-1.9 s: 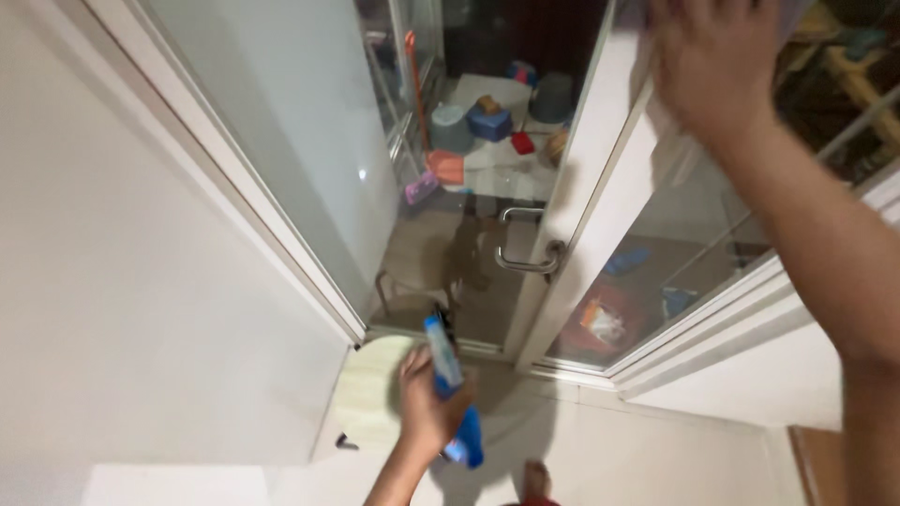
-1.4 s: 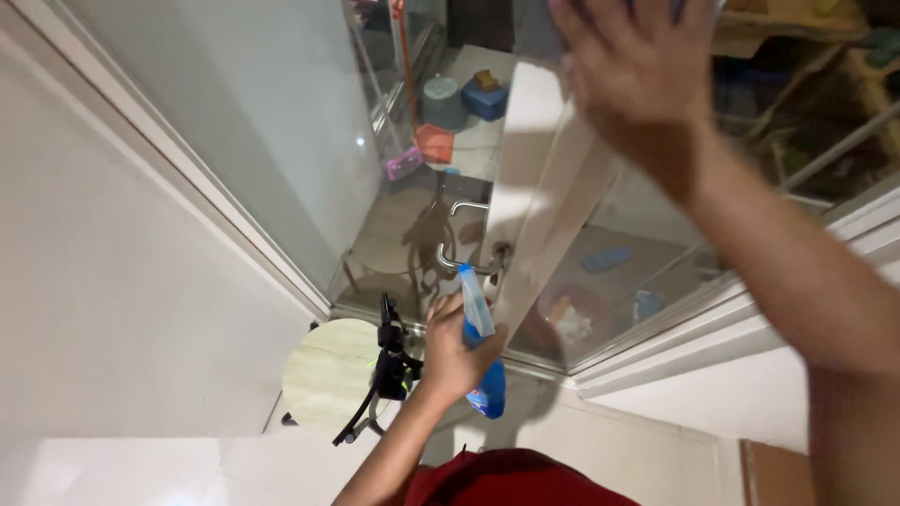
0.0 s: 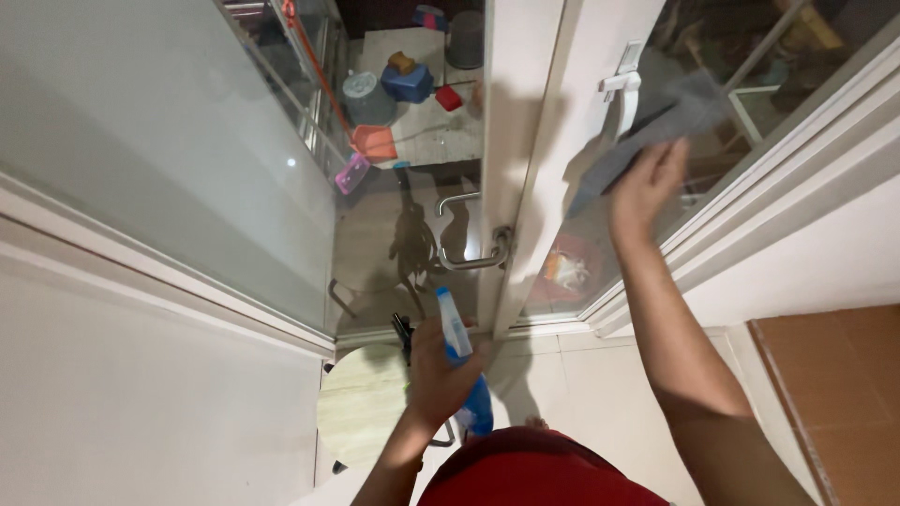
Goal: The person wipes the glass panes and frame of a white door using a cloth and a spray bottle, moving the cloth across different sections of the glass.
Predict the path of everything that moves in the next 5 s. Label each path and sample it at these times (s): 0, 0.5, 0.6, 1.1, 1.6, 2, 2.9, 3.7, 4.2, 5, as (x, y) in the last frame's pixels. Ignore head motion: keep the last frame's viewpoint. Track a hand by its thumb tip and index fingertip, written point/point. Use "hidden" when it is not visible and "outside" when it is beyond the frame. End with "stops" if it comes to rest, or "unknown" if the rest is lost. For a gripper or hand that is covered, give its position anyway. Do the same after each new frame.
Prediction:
blue spray bottle: (464, 365) (469, 367) (459, 367) (452, 381) (449, 375) (457, 374) (455, 392) (486, 361) (565, 336) (648, 295)
gray cleaning cloth: (654, 138) (674, 117) (628, 149) (495, 238) (520, 237) (510, 243) (453, 239) (737, 167) (699, 121) (764, 148)
left hand: (480, 351)/(468, 329) (479, 357)/(464, 337) (472, 355)/(456, 335) (464, 367)/(448, 349) (462, 361)/(447, 347) (471, 359)/(456, 343) (469, 377)/(454, 370) (498, 349)/(486, 335) (579, 321)/(568, 306) (661, 294)/(642, 262)
right hand: (642, 146)/(654, 128) (662, 123)/(686, 105) (613, 175)/(608, 162) (460, 259)/(462, 230) (534, 248)/(527, 245) (533, 230)/(514, 220) (470, 238)/(453, 244) (697, 196)/(695, 194) (700, 152)/(689, 164) (762, 176)/(766, 154)

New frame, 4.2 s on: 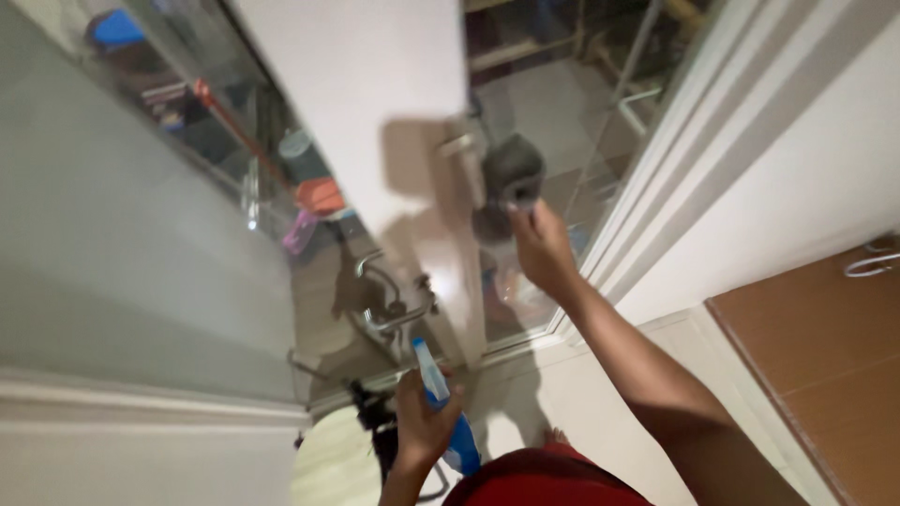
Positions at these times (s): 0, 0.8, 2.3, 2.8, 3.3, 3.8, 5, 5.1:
blue spray bottle: (446, 410) (512, 350) outside outside outside outside outside (438, 469)
gray cleaning cloth: (510, 183) (582, 188) outside outside outside outside (334, 452) (344, 421)
round-seat chair with black backrest: (345, 461) (345, 461) outside outside outside (163, 371) stops
left hand: (457, 391)/(445, 378) (523, 346)/(502, 319) outside outside outside outside (321, 453)/(299, 469) (342, 425)/(316, 444)
right hand: (519, 210)/(519, 219) (588, 213)/(585, 192) outside/(385, 498) (414, 500)/(426, 502) outside outside (409, 502)/(413, 481) (436, 457)/(441, 441)

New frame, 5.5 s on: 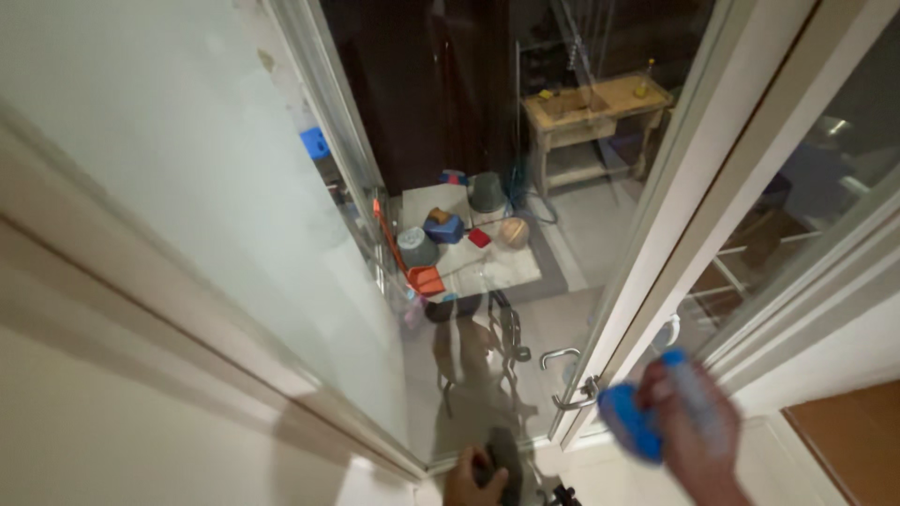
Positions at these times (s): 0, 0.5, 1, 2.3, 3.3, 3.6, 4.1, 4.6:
blue spray bottle: (652, 412) (663, 326) (658, 306) (600, 376) (535, 472) (559, 462) (605, 479) (683, 503)
gray cleaning cloth: (502, 464) (423, 406) (446, 399) (487, 474) outside outside (460, 502) (476, 501)
left hand: (504, 470)/(482, 463) (427, 405)/(414, 377) (446, 397)/(433, 372) (487, 472)/(463, 456) outside/(433, 495) outside/(433, 486) (462, 503)/(446, 475) (480, 501)/(467, 469)
right hand: (661, 383)/(653, 371) (715, 270)/(687, 282) (716, 272)/(676, 287) (614, 349)/(595, 351) (522, 470)/(526, 464) (546, 445)/(548, 457) (600, 437)/(596, 461) (702, 456)/(682, 470)

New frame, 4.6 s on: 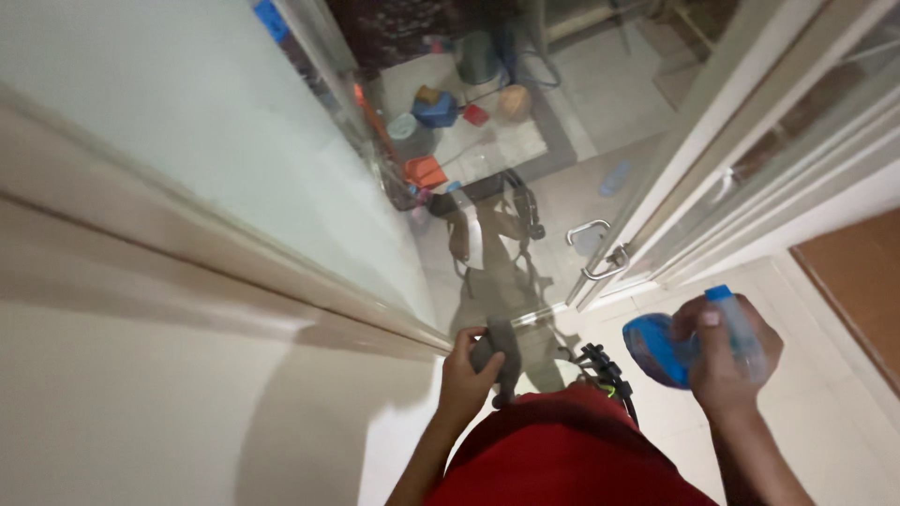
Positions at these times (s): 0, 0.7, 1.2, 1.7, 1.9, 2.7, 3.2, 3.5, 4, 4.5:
blue spray bottle: (683, 344) (705, 359) (664, 349) (521, 354) (486, 371) (483, 432) (518, 405) (517, 397) (502, 418) (458, 433)
gray cleaning cloth: (498, 357) (518, 363) (520, 363) (478, 400) (466, 424) (414, 441) (449, 406) (462, 402) (440, 434) (411, 487)
left hand: (501, 356)/(486, 333) (520, 365)/(506, 342) (521, 365)/(502, 343) (481, 401)/(458, 390) (467, 426)/(442, 418) (482, 440)/(445, 414) (505, 418)/(469, 381) (513, 419)/(474, 389) (479, 444)/(452, 424) (449, 481)/(420, 469)
right hand: (706, 304)/(685, 316) (717, 314)/(704, 325) (645, 321)/(641, 331) (482, 374)/(487, 368) (446, 401)/(449, 397) (436, 483)/(418, 421) (490, 420)/(494, 396) (503, 412)/(498, 388) (496, 431)/(489, 412) (458, 446)/(456, 433)

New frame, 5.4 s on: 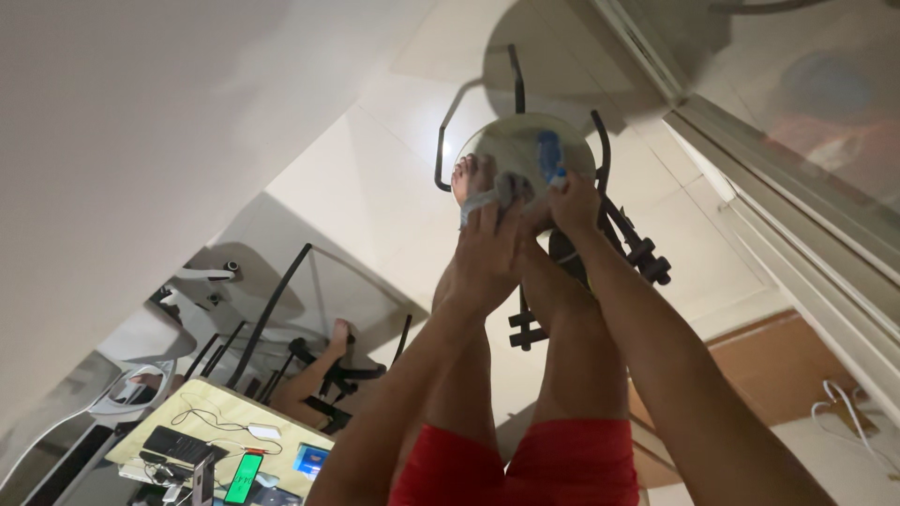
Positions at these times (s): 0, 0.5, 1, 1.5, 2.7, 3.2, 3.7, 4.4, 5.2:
blue spray bottle: (551, 159) (580, 289) stops
gray cleaning cloth: (498, 194) (505, 184) (603, 349) outside outside hidden hidden hidden hidden
left hand: (521, 242)/(518, 198) (524, 236)/(525, 194) (593, 399)/(608, 346) outside outside unknown
right hand: (550, 186)/(561, 168) (567, 195)/(597, 166) (626, 341)/(616, 324) outside outside outside unknown

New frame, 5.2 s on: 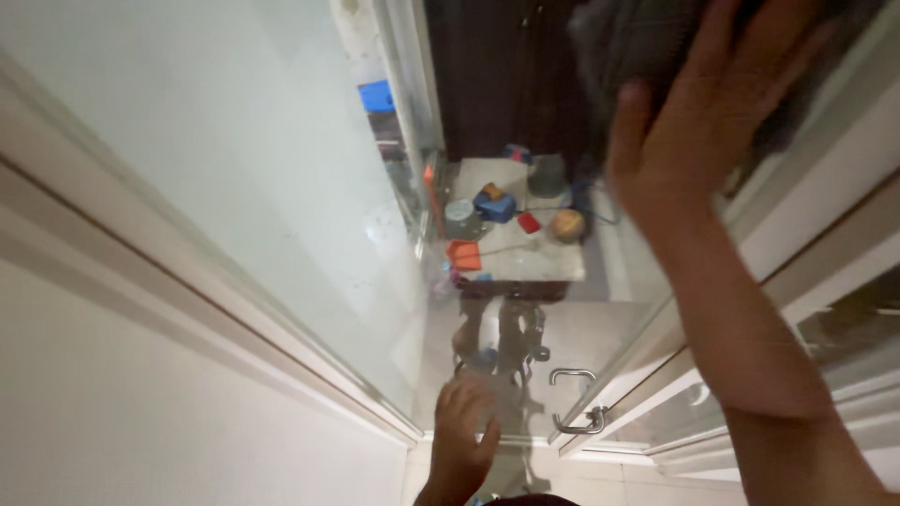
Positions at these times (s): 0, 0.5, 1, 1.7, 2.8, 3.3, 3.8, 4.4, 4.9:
gray cleaning cloth: (682, 63) (500, 278) (483, 276) (451, 258) (501, 99) (581, 269) (733, 289) (777, 302) (690, 247)
left hand: (496, 419)/(491, 399) (471, 422)/(466, 402) (467, 427)/(461, 409) (460, 429)/(452, 410) (457, 429)/(450, 414) (458, 419)/(455, 396) (470, 407)/(470, 387) (468, 407)/(471, 388) (472, 414)/(473, 395)
right hand: (630, 107)/(709, 39) (494, 278)/(472, 258) (479, 284)/(464, 263) (457, 283)/(423, 264) (461, 151)/(476, 89) (544, 278)/(565, 245) (668, 288)/(765, 265) (703, 299)/(811, 299) (588, 263)/(676, 233)

